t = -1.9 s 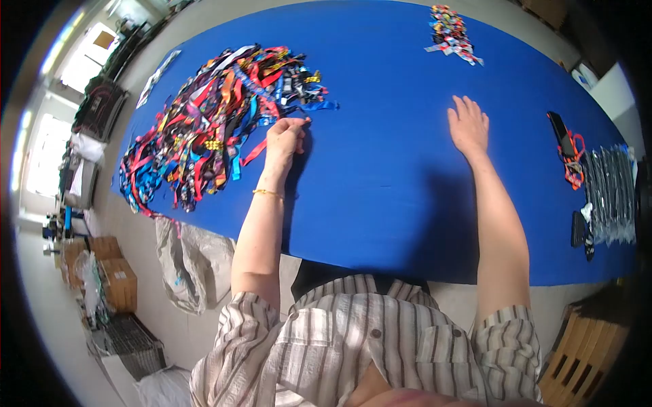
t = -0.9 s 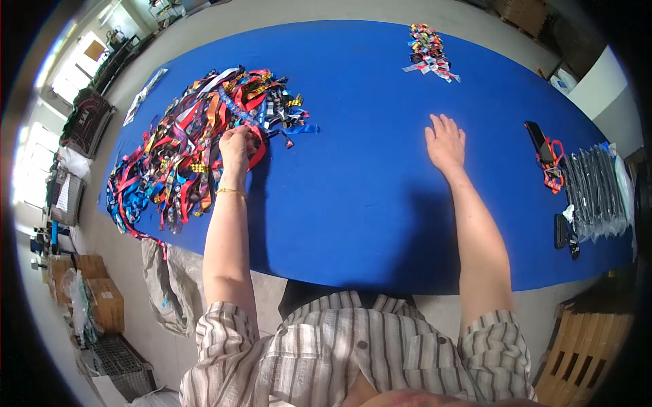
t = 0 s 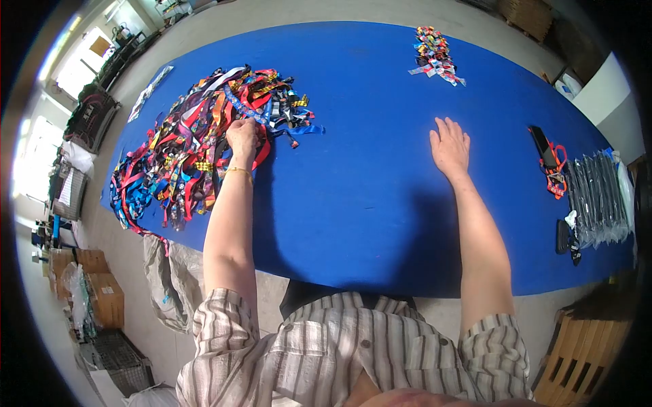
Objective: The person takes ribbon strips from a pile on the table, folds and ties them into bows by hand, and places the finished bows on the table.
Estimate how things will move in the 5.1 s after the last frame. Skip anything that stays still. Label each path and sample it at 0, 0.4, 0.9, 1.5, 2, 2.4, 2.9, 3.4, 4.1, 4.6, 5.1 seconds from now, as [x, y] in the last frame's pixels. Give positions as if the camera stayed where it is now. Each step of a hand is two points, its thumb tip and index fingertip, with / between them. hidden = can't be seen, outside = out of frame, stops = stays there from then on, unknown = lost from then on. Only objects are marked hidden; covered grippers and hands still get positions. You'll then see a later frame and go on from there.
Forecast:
blue patterned ribbon: [255, 117] [254, 112] [239, 122] [310, 143] [375, 162] [405, 171] [411, 161] [408, 162] [406, 170] [404, 171] [418, 168]
left hand: [253, 117]/[254, 123] [254, 113]/[253, 118] [245, 120]/[244, 126] [347, 143]/[346, 151] [396, 175]/[389, 185] [395, 180]/[390, 190] [359, 154]/[353, 162] [340, 157]/[331, 163] [324, 152]/[318, 150] [371, 168]/[370, 166] [409, 165]/[410, 165]
right hand: [434, 133]/[441, 119] [434, 133]/[440, 119] [434, 132]/[440, 119] [433, 133]/[440, 119] [400, 175]/[385, 158] [425, 161]/[416, 158] [453, 169]/[453, 164] [468, 164]/[468, 164] [491, 173]/[481, 160] [455, 154]/[449, 149] [422, 168]/[412, 173]

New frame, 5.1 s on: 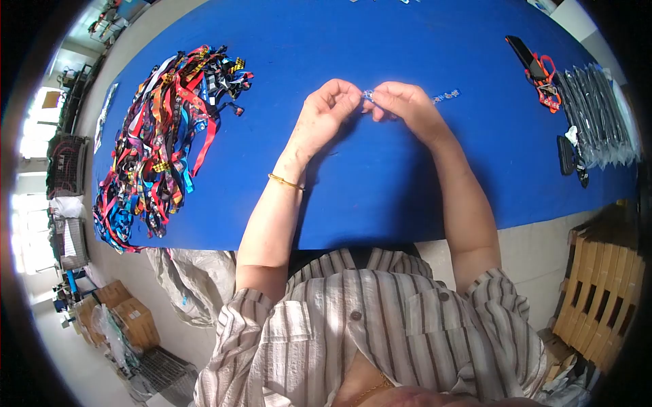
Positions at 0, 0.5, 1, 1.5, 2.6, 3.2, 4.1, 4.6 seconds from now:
blue patterned ribbon: [369, 96] [378, 89] [372, 98] [372, 100] [369, 102] [362, 100] [350, 101] [356, 101]
left hand: [358, 95]/[360, 96] [360, 94]/[366, 94] [357, 100]/[358, 99] [364, 108]/[365, 99] [365, 107]/[367, 108] [359, 102]/[360, 105] [330, 87]/[339, 88] [330, 88]/[339, 87]
right hand: [374, 96]/[365, 104] [390, 87]/[368, 87] [375, 92]/[366, 93] [372, 87]/[371, 85] [364, 99]/[363, 94] [365, 95]/[360, 90] [356, 113]/[359, 110] [361, 114]/[361, 101]

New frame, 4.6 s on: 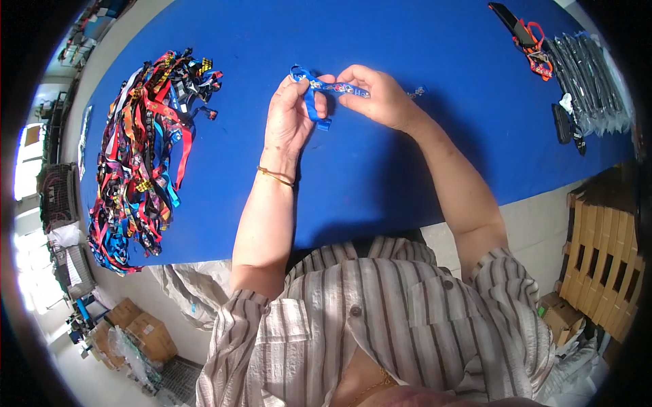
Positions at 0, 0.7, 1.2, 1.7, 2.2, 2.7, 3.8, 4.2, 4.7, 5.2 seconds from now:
blue patterned ribbon: [334, 88] [327, 82] [328, 78] [323, 88] [323, 89] [339, 96] [347, 93] [322, 85] stops
left hand: [303, 78]/[313, 75] [302, 77]/[313, 74] [302, 77]/[310, 76] [300, 88]/[307, 83] [297, 81]/[301, 79] [324, 84]/[331, 86] [344, 93]/[344, 100] [300, 73]/[318, 72] [294, 74]/[306, 74] [292, 73]/[304, 76]
right hand: [341, 100]/[339, 86] [346, 86]/[340, 71] [353, 77]/[348, 68] [351, 82]/[343, 80] [356, 78]/[351, 69] [350, 80]/[345, 75] [344, 84]/[340, 82] [344, 92]/[337, 80] [343, 105]/[335, 87] [352, 85]/[343, 78]

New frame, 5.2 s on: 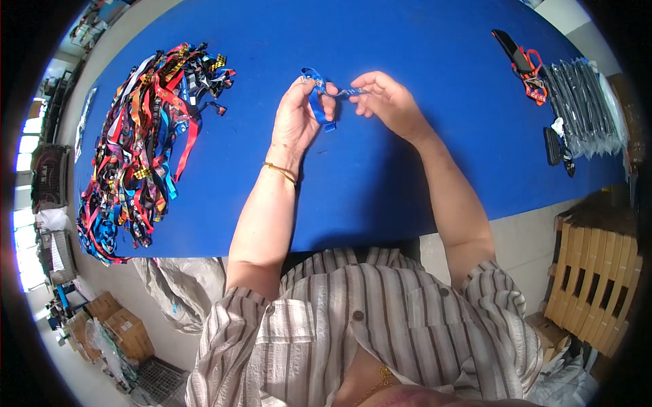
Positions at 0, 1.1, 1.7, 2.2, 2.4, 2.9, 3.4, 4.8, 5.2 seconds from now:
blue patterned ribbon: [332, 95] [349, 101] [355, 98] [356, 100] [355, 100] [351, 99] [349, 96] [354, 86] [353, 88]
left hand: [309, 78]/[319, 83] [333, 86]/[340, 92] [345, 92]/[353, 97] [344, 90]/[350, 97] [343, 93]/[351, 98] [342, 88]/[349, 93] [332, 83]/[342, 88] [333, 69]/[346, 72] [331, 69]/[344, 73]
right hand: [362, 96]/[355, 89] [369, 86]/[355, 89] [364, 87]/[356, 88] [364, 89]/[352, 86] [361, 91]/[355, 90] [359, 96]/[353, 95] [364, 84]/[361, 84] [373, 75]/[359, 77] [371, 77]/[358, 78]

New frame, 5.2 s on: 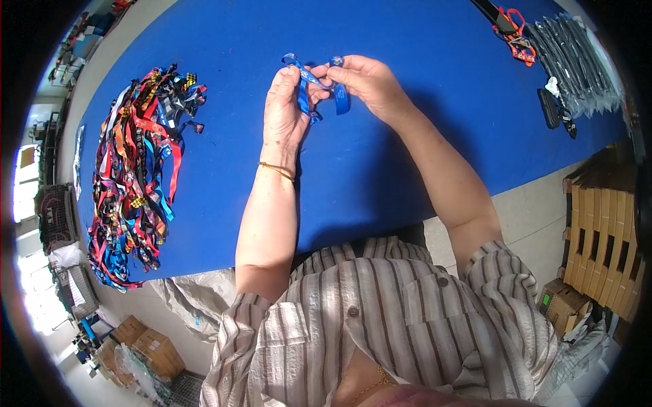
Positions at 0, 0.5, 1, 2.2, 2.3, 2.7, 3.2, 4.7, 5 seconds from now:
blue patterned ribbon: [317, 82] [322, 76] [319, 78] [318, 72] [317, 72] [317, 72] [318, 75] [330, 87] [328, 87]
left hand: [291, 68]/[306, 68] [287, 72]/[304, 68] [286, 72]/[302, 69] [296, 73]/[306, 71] [295, 73]/[304, 72] [294, 75]/[303, 72] [296, 77]/[304, 75] [328, 82]/[330, 78] [311, 75]/[319, 77]
right hand: [333, 67]/[321, 70] [344, 58]/[337, 63] [340, 62]/[335, 69] [335, 69]/[329, 71] [334, 70]/[329, 73] [333, 67]/[332, 78] [335, 68]/[333, 77] [338, 87]/[344, 90] [339, 83]/[337, 83]

